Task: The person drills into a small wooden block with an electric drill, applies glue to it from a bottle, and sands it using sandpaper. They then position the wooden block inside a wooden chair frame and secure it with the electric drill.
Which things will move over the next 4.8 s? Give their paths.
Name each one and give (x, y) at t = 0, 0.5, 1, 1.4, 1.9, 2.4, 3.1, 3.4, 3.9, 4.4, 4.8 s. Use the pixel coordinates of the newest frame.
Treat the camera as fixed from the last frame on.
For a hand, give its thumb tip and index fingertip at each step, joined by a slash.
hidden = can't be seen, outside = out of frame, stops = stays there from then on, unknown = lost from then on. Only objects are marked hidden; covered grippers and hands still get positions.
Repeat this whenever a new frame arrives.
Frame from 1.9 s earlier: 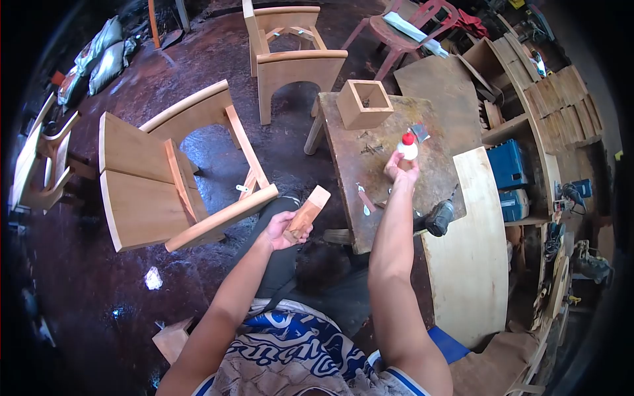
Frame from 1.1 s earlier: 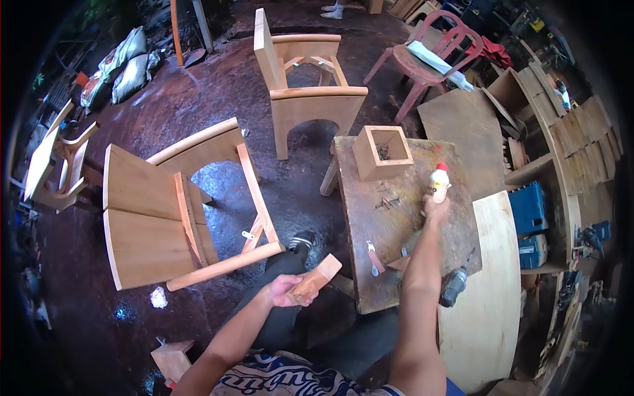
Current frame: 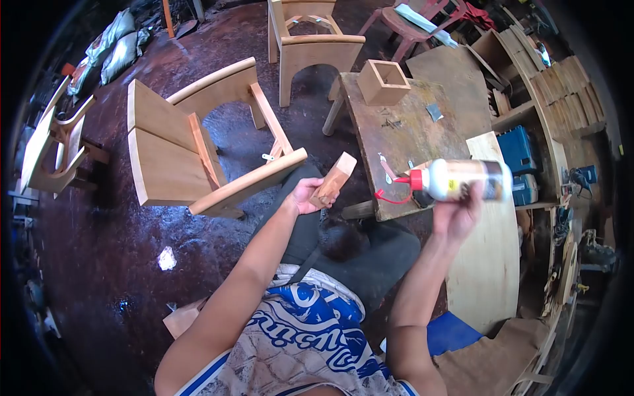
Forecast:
angled wooden brace block: (334, 180) (334, 182) (334, 185) (334, 185) (335, 185) (334, 186) (358, 185) (364, 185) (362, 186) (330, 170) (328, 175)
white glue bottle with red cap: (461, 181) (412, 166) (399, 161) (399, 158) (400, 159) (404, 162) (428, 207) (435, 206) (431, 203) (433, 153) (423, 140)
left hand: (320, 178)/(338, 184) (320, 176)/(337, 183) (322, 180)/(339, 185) (322, 180)/(339, 185) (322, 180)/(340, 185) (320, 180)/(339, 186) (347, 177)/(368, 178) (353, 176)/(375, 175) (351, 177)/(373, 177) (318, 168)/(335, 169) (317, 174)/(334, 175)
right hand: (480, 186)/(478, 166) (418, 172)/(421, 151) (406, 163)/(407, 148) (406, 158)/(408, 146) (407, 157)/(409, 146) (409, 162)/(414, 150) (437, 215)/(439, 188) (442, 214)/(445, 184) (438, 210)/(443, 184) (450, 148)/(438, 141) (427, 139)/(417, 130)

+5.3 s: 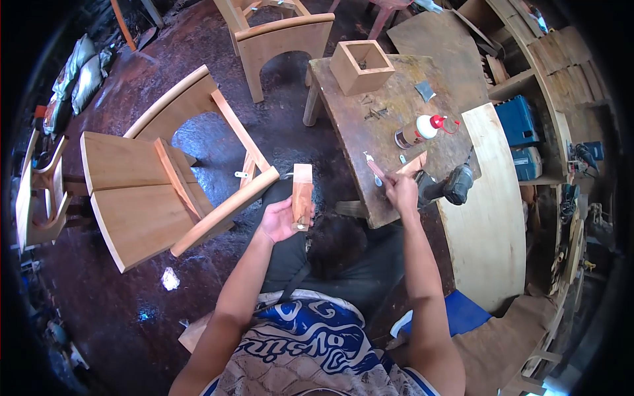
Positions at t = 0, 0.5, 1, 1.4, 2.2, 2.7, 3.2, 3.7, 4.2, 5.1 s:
angled wooden brace block: (302, 197) (302, 199) (308, 206) (328, 250) (342, 265) (345, 271) (347, 277) stops
thin flat wooden stick: (377, 171) (385, 175) (381, 211) (374, 248) (364, 266) (374, 261) (375, 260) (372, 263) (369, 273) (374, 270)
left hand: (289, 199)/(310, 192) (289, 201)/(310, 195) (293, 211)/(312, 202) (313, 258)/(329, 239) (331, 274)/(345, 251) (332, 277)/(348, 258) (335, 285)/(352, 264) stops
right hand: (387, 179)/(388, 175) (388, 182)/(388, 177) (382, 216)/(381, 213) (389, 268)/(392, 262) (384, 281)/(386, 281) (392, 272)/(394, 259) (389, 270)/(391, 261) (386, 276)/(384, 270) (382, 283)/(383, 278) (390, 278)/(391, 273)

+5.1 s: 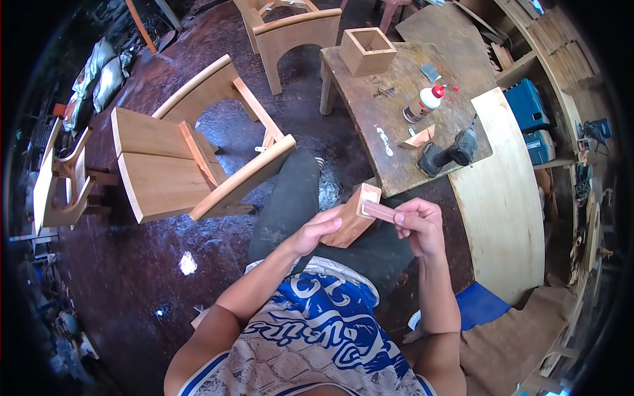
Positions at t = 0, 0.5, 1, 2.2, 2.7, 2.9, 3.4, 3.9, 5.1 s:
angled wooden brace block: (353, 218) (353, 219) (347, 201) (357, 204) (349, 193) (345, 189) (345, 200) (320, 229) (259, 222)
thin flat wooden stick: (381, 212) (381, 208) (383, 208) (378, 227) (380, 219) (369, 224) (373, 220) (338, 266) (394, 149)
right hand: (397, 215)/(398, 211) (399, 210)/(399, 206) (397, 215)/(397, 212) (393, 228)/(394, 223) (392, 227)/(391, 224) (381, 229)/(381, 227) (386, 221)/(388, 218) (361, 260)/(364, 256) (399, 156)/(398, 154)

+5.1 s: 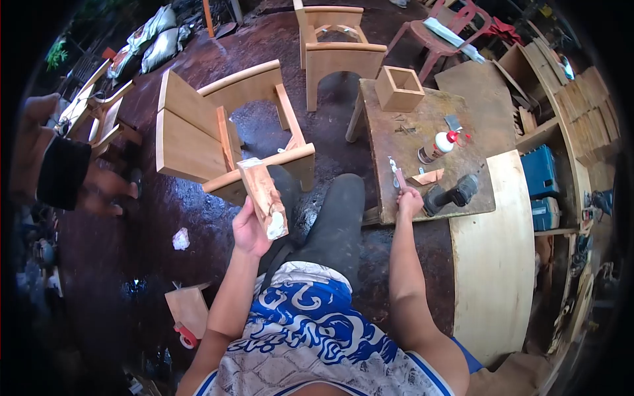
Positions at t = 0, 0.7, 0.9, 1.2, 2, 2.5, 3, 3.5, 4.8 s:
angled wooden brace block: (263, 198) (231, 210) (228, 209) (224, 197) (199, 210) (247, 142) (261, 134) (245, 174) (302, 135)
thin flat wooden stick: (400, 179) (378, 167) stops
left hand: (245, 195)/(270, 181) (213, 209)/(237, 194) (212, 208)/(234, 196) (212, 200)/(225, 184) (183, 218)/(201, 196) (251, 158)/(239, 141) (258, 146)/(249, 132) (236, 182)/(236, 182) (168, 130)/(165, 124)
right hand: (404, 189)/(403, 187) (374, 169)/(371, 170) (377, 171)/(373, 170) (342, 183)/(339, 182) (245, 175)/(241, 174) (255, 154)/(259, 140) (310, 152)/(304, 148) (260, 166)/(252, 161) (311, 135)/(312, 132)

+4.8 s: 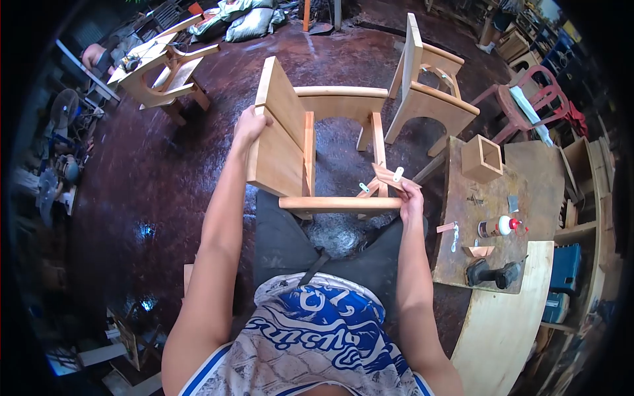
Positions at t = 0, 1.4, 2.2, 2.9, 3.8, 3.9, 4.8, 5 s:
angled wooden brace block: (395, 179) (390, 190) (333, 183) (321, 203) (316, 210) stops
wooden chair frame: (309, 147) (302, 150) (296, 176) (307, 172) (297, 174) stops
left hand: (269, 122)/(264, 112) (253, 154)/(246, 138) (248, 216)/(228, 197) (250, 221)/(231, 206) stops
right hand: (404, 183)/(406, 179) (399, 193)/(400, 186) (343, 193)/(341, 190) (329, 215)/(329, 202) (324, 220)/(325, 207) stops

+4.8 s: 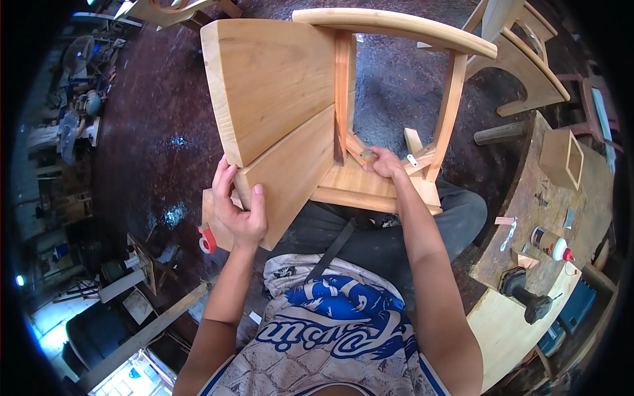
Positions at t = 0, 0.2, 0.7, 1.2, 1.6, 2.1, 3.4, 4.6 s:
angled wooden brace block: (360, 151) (359, 152) (358, 152) (358, 152) (357, 152) (358, 152) (369, 154) (371, 159)
left hand: (255, 186)/(230, 166) (255, 185)/(232, 165) (255, 185)/(231, 166) (256, 185)/(229, 165) (256, 184)/(230, 165) (256, 184)/(229, 164) (366, 163)/(376, 148) (360, 163)/(372, 146)
right hand: (365, 168)/(366, 150) (366, 168)/(367, 149) (365, 168)/(366, 151) (366, 168)/(367, 151) (366, 166)/(366, 150) (366, 168)/(365, 151) (364, 169)/(365, 150) (381, 167)/(377, 159)

